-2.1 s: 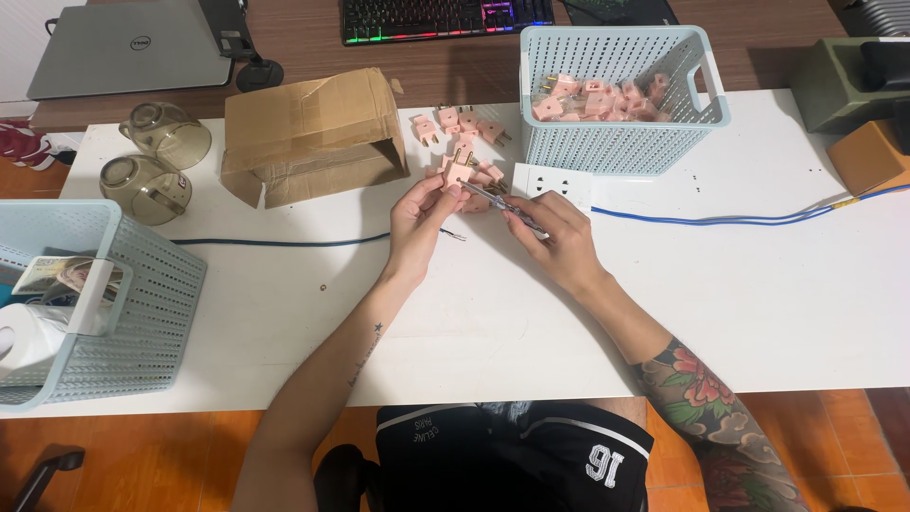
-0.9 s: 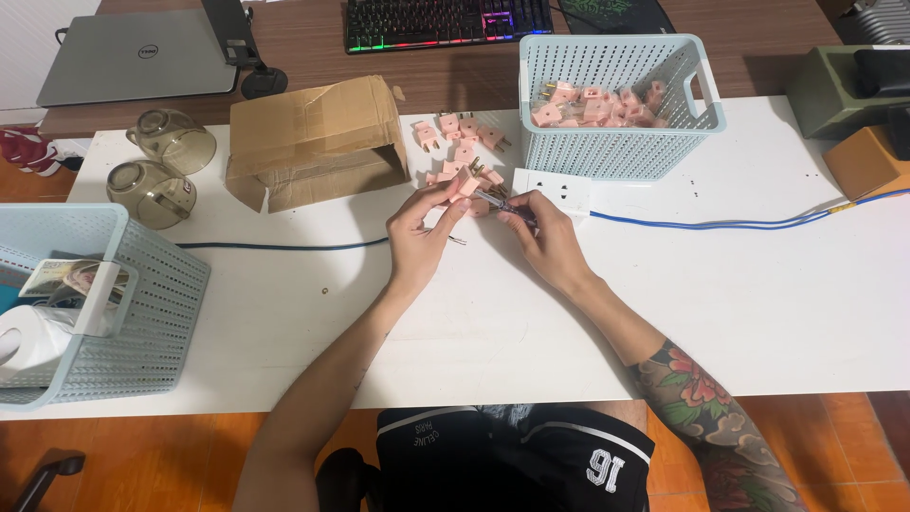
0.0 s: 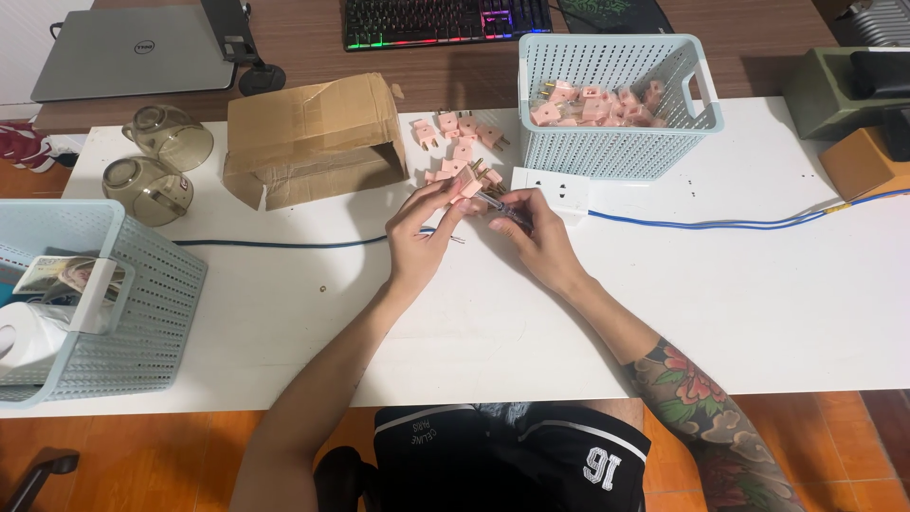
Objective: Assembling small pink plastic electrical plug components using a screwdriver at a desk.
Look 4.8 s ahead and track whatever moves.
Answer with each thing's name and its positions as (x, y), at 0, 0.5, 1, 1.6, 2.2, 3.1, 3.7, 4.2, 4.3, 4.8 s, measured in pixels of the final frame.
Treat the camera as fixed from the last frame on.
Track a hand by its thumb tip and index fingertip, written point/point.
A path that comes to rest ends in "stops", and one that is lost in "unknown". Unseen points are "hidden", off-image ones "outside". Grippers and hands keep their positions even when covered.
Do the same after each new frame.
pink two-pin plug: (468, 183) (468, 183) (465, 184) (467, 185) (461, 183) (473, 208) (379, 210) hidden hidden hidden
clear-handled screwdriver: (502, 208) (501, 210) (503, 207) (498, 210) (500, 213) (495, 234) (492, 248) stops
left hand: (463, 204)/(460, 185) (462, 203)/(459, 189) (462, 203)/(459, 191) (462, 202)/(461, 191) (452, 200)/(454, 188) (459, 213)/(468, 203) (401, 193)/(386, 163) (407, 189)/(387, 171) (414, 186)/(390, 170) (420, 212)/(425, 187)
right hand: (492, 219)/(502, 202) (496, 218)/(502, 207) (499, 213)/(497, 202) (492, 220)/(494, 208) (493, 219)/(490, 215) (482, 250)/(493, 195) (381, 221)/(377, 195) (295, 174)/(296, 175) (278, 160)/(279, 157) (333, 185)/(319, 177)

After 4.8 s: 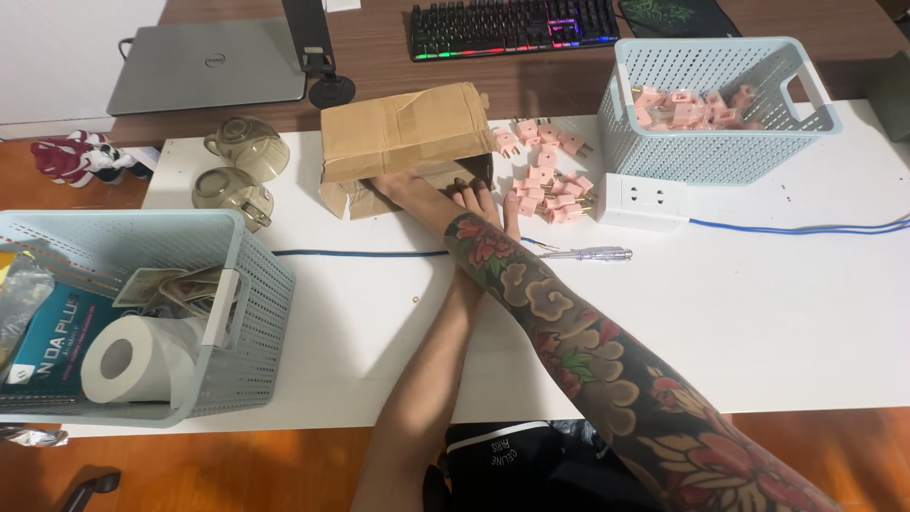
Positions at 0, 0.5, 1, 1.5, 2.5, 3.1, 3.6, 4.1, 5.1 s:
clear-handled screwdriver: (591, 255) (591, 255) (591, 255) (599, 253) (654, 213) (688, 191) (660, 217) (647, 227) (645, 237)
pink two-pin plug: hidden hidden hidden hidden (537, 186) (586, 213) (602, 244) (602, 259) (602, 264)
left hand: (502, 219)/(505, 194) (505, 208)/(496, 191) (531, 209)/(521, 195) (547, 223)/(543, 201) (543, 182)/(536, 171) (596, 229)/(585, 194) (608, 260)/(607, 226) (607, 274)/(606, 246) (606, 278)/(603, 246)
right hand: (429, 192)/(410, 184) (385, 209)/(394, 192) (616, 218)/(611, 209) (622, 241)/(613, 235) (641, 226)/(644, 205) (699, 187)/(705, 156) (671, 219)/(673, 182) (649, 232)/(649, 195) (646, 235)/(636, 215)

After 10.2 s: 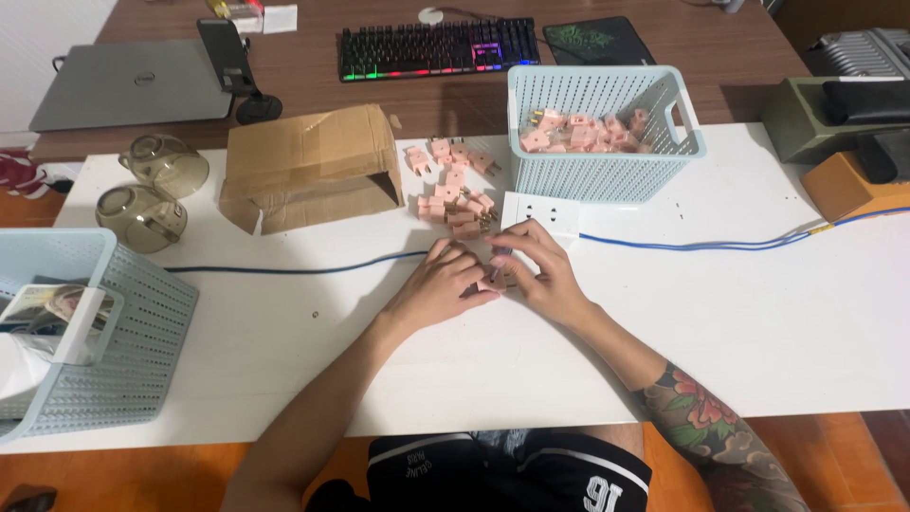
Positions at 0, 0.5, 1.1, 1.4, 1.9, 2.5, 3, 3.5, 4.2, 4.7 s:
clear-handled screwdriver: (499, 256) (503, 260) (497, 267) (502, 262) (504, 261) (502, 262) (502, 262) (529, 244) (541, 247) (533, 283)
pink two-pin plug: (492, 282) (493, 284) (493, 285) (493, 285) (494, 283) (493, 283) (493, 284) (495, 280) (483, 262) (456, 235)
left hand: (495, 298)/(487, 277) (495, 298)/(486, 280) (498, 298)/(487, 279) (495, 298)/(487, 278) (496, 298)/(489, 278) (497, 298)/(488, 279) (497, 299)/(487, 276) (497, 297)/(489, 278) (477, 254)/(485, 237) (440, 232)/(449, 215)
right hand: (498, 259)/(490, 238) (505, 256)/(491, 238) (494, 269)/(487, 254) (507, 256)/(487, 240) (503, 257)/(489, 240) (499, 263)/(490, 246) (502, 261)/(489, 239) (541, 232)/(526, 210) (517, 235)/(509, 229) (496, 284)/(495, 282)

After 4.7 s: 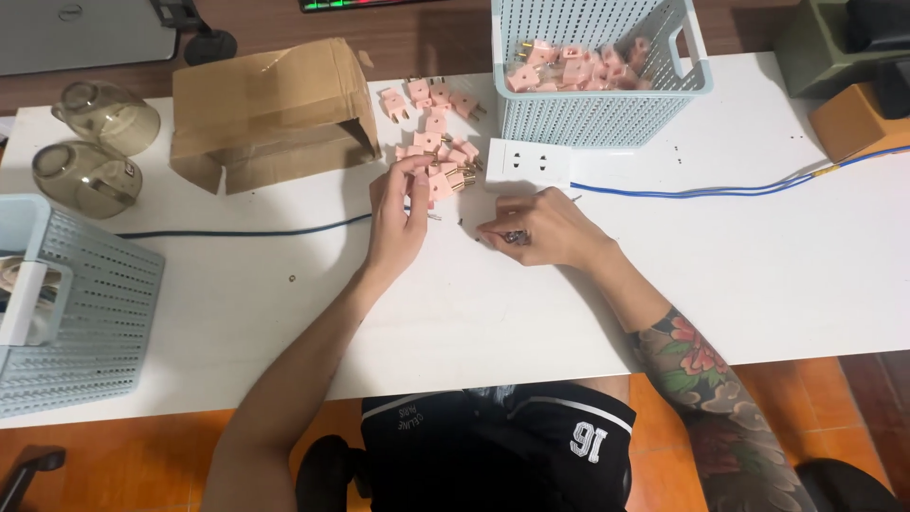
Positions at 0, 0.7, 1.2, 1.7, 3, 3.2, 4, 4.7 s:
clear-handled screwdriver: (523, 235) (516, 244) (517, 244) (520, 217) (538, 214) (539, 207) (502, 194) (495, 205)
pink two-pin plug: (439, 185) (441, 187) (442, 188) (466, 212) (470, 242) stops
left hand: (421, 183)/(430, 162) (424, 180)/(434, 162) (427, 180)/(438, 163) (454, 202)/(463, 189) (475, 262)/(473, 218) (475, 261)/(476, 229) (481, 254)/(475, 237) (482, 248)/(471, 236)
right hand: (484, 237)/(483, 234) (485, 248)/(480, 245) (486, 247)/(481, 245) (476, 233)/(478, 197) (488, 218)/(502, 204) (491, 214)/(500, 193) (502, 194)/(498, 165) (492, 207)/(490, 183)

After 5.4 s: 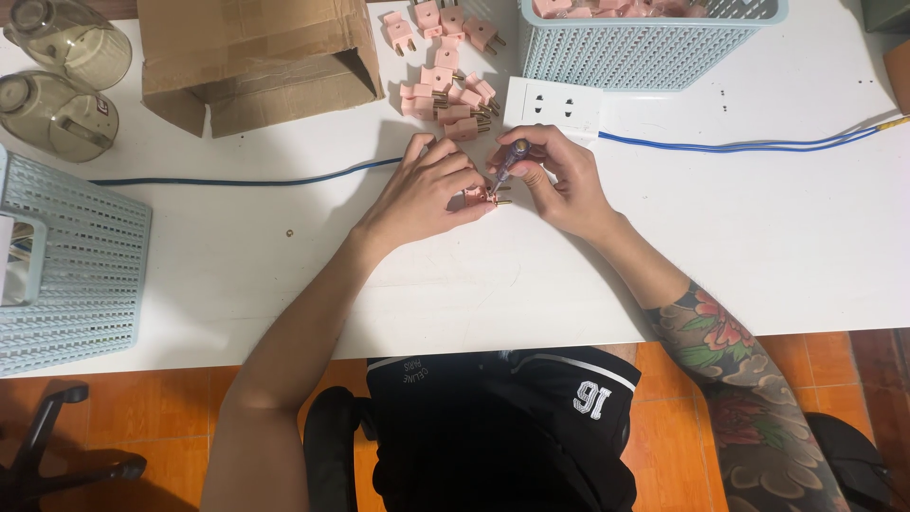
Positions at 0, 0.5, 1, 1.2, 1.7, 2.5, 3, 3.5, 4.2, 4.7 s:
right hand: (507, 165)/(501, 138) (495, 178)/(492, 152) (493, 177)/(486, 155) (503, 168)/(487, 148) (506, 168)/(494, 140) (505, 165)/(493, 140) (501, 170)/(492, 149) (505, 167)/(495, 143) stops

